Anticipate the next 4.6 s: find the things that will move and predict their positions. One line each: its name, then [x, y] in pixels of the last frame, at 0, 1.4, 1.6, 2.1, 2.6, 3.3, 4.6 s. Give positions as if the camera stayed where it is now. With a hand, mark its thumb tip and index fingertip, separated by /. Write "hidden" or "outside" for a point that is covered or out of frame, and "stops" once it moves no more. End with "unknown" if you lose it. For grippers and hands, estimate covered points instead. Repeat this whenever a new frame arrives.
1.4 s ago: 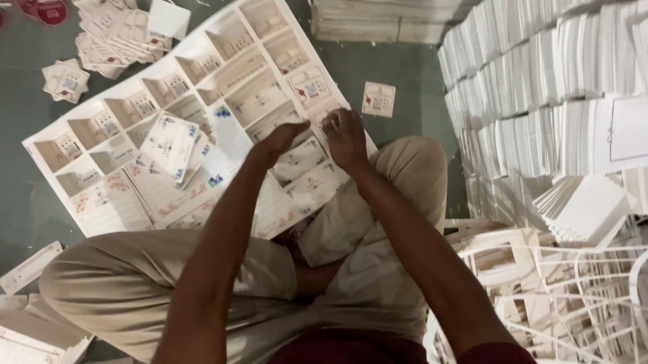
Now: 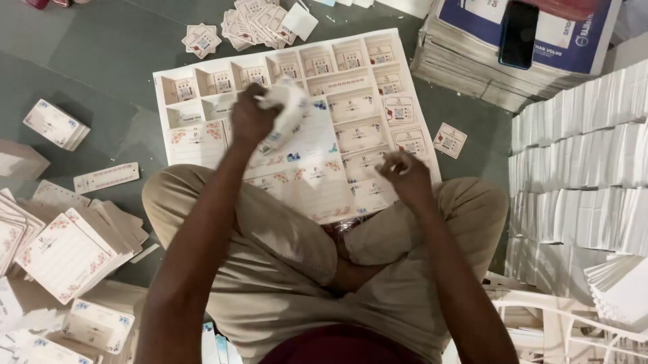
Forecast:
thick stack of blue floral cards: [278, 119] [252, 105] stops
small bunch of blue floral cards: [373, 192] hidden hidden [376, 184] [365, 196] [388, 192] [383, 200]
left hand: [290, 108]/[274, 97] [378, 206]/[375, 174] [378, 208]/[373, 175] [374, 210]/[372, 169] [394, 172]/[377, 179] [394, 202]/[393, 179] [391, 203]/[389, 183]
right hand: [379, 167]/[387, 158] [409, 210]/[414, 202] [403, 211]/[400, 204] [390, 196]/[380, 199] [401, 190]/[380, 176] [410, 188]/[390, 177] [409, 199]/[400, 197]

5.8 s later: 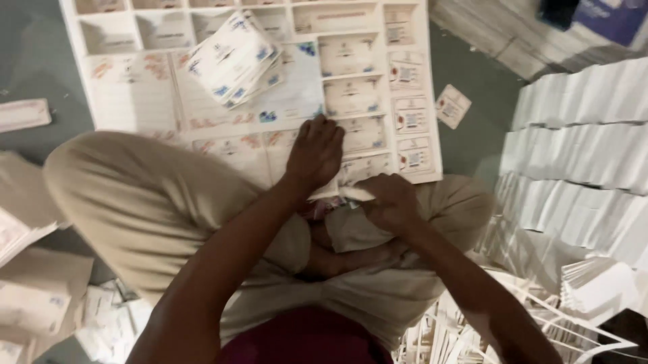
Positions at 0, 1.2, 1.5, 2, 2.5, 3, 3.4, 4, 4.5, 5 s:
small bunch of blue floral cards: [356, 193] [389, 174] [380, 168] [307, 94] [204, 50] [217, 47] stops
small bunch of blue floral cards: hidden hidden hidden [363, 160] [363, 160] [363, 160] [363, 160] [363, 160] [351, 167] [347, 189]
left hand: [337, 141]/[337, 128] [338, 145]/[329, 130] [384, 158]/[377, 140] [276, 95]/[266, 73] [258, 106]/[230, 66] [380, 193]/[372, 154] [377, 190]/[373, 143] [387, 165]/[371, 149] [386, 154]/[377, 147] [388, 141]/[368, 152]
right hand: [357, 197]/[356, 186] [379, 181]/[389, 164] [384, 148]/[384, 138] [320, 102]/[327, 76] [400, 138]/[405, 130] [399, 210]/[401, 199] [396, 207]/[391, 199] [386, 208]/[386, 195] [395, 163]/[382, 153] [398, 176]/[383, 165]

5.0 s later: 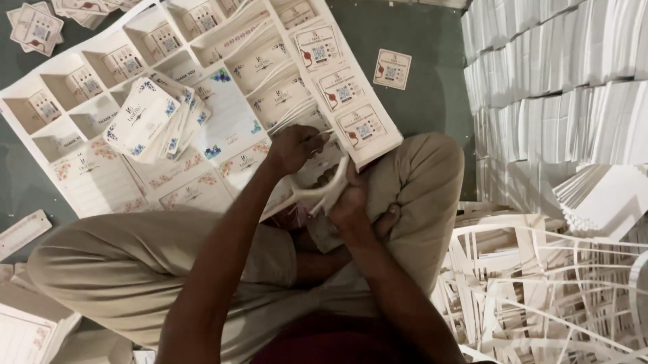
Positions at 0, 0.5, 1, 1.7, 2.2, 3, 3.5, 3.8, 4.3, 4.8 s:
thick stack of blue floral cards: [150, 117] [150, 117] [150, 117] [150, 117] [150, 117] [180, 121] [199, 124] [199, 128] [210, 127] [193, 144]
small bunch of blue floral cards: [326, 188] [337, 156] [347, 158] [263, 147] [265, 146] hidden hidden hidden hidden hidden
left hand: [327, 136]/[316, 153] [347, 182]/[326, 172] [339, 190]/[336, 182] [246, 180]/[232, 166] [227, 196]/[220, 171] [172, 137]/[158, 137] [179, 160]/[144, 117] [203, 152]/[144, 110] [225, 165]/[176, 122] [212, 162]/[166, 126]
right hand: [353, 164]/[336, 159] [354, 157]/[332, 153] [349, 116]/[370, 84] [322, 124]/[338, 85] [252, 171]/[250, 141] [169, 121]/[167, 117] [212, 142]/[227, 73] [198, 158]/[192, 80] [221, 171]/[183, 112] [205, 170]/[149, 121]

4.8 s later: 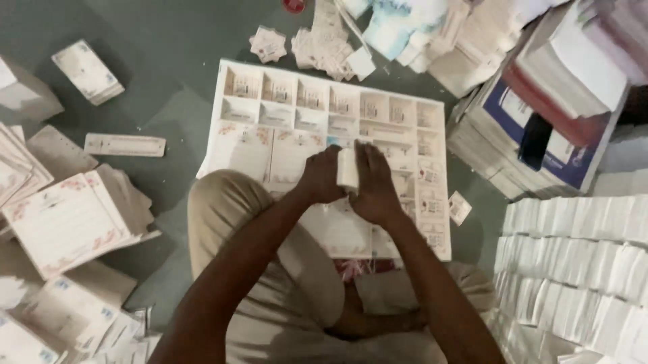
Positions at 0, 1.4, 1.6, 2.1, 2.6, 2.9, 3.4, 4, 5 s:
thick stack of blue floral cards: [347, 168] [370, 146] [355, 128] [53, 23] [58, 23] hidden hidden hidden hidden
left hand: [351, 187]/[345, 147] [365, 164]/[348, 155] [341, 143]/[324, 143] [76, 35]/[84, 43] [76, 43]/[71, 52] [228, 77]/[219, 69] [441, 266]/[437, 241] [451, 292]/[459, 268] [458, 204]/[465, 183]
right hand: [350, 189]/[359, 141] [381, 146]/[377, 137] [385, 133]/[362, 129] [295, 173]/[304, 160] [289, 168]/[300, 153] [289, 175]/[303, 157] [486, 254]/[486, 248] [490, 253]/[487, 250] [484, 209]/[481, 203]

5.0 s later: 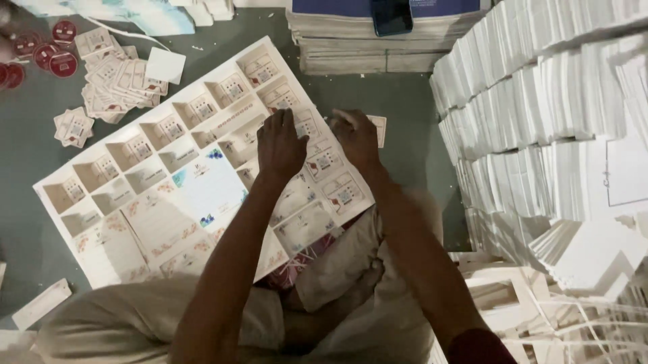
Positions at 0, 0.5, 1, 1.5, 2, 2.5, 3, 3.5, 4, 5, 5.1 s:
small stack of square QR cards: [309, 126] [309, 126] [303, 141] [299, 138] [295, 140] [271, 108] [313, 117] [353, 125] stops
small stack of square QR cards: hidden hidden hidden hidden hidden hidden hidden [300, 140] [300, 140] [290, 141] [271, 134]
left hand: [307, 139]/[291, 114] [300, 121]/[291, 113] [304, 124]/[289, 110] [305, 139]/[298, 121] [292, 137]/[288, 123] [268, 98]/[264, 94] [361, 112]/[362, 100] [290, 130]/[284, 130] [288, 125]/[283, 128] [291, 137]/[283, 130] [268, 122]/[256, 116]
right hand: [336, 120]/[337, 111] [311, 110]/[313, 110] [300, 108]/[295, 123] [301, 116]/[300, 129] [300, 115]/[300, 133] [303, 127]/[300, 129] [299, 134]/[298, 135] [306, 119]/[307, 117] [297, 123]/[300, 123] [301, 118]/[300, 131] [302, 116]/[300, 128]

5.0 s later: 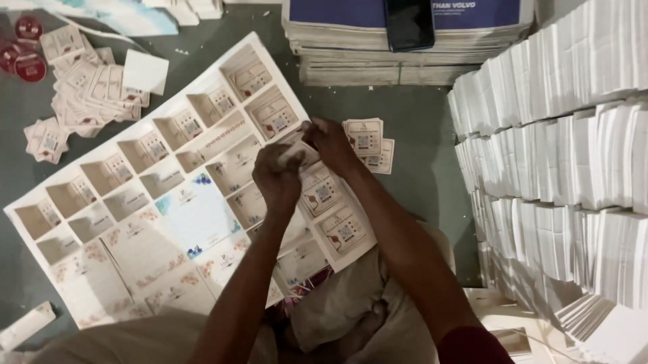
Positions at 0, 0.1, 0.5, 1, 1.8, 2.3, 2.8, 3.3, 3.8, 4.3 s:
small stack of square QR cards: [293, 153] [270, 147] [362, 111] [374, 135] [374, 135] [374, 135] [374, 135] [374, 135] hidden hidden
square QR card with white back: hidden hidden hidden hidden [304, 167] [293, 146] [270, 141] [349, 135] [407, 130] [405, 122]
left hand: [293, 153]/[283, 146] [265, 139]/[250, 132] [358, 108]/[353, 93] [336, 108]/[330, 89] [288, 167]/[288, 167] [285, 158]/[282, 152] [253, 153]/[255, 154] [376, 134]/[374, 129] [379, 149]/[390, 110] [320, 135]/[315, 114]
right hand: [304, 125]/[304, 138] [305, 124]/[303, 136] [314, 127]/[311, 130] [308, 130]/[309, 126] [302, 134]/[302, 128] [304, 134]/[303, 128] [306, 130]/[306, 131] [310, 128]/[313, 116] [311, 123]/[313, 120] [307, 127]/[311, 126]

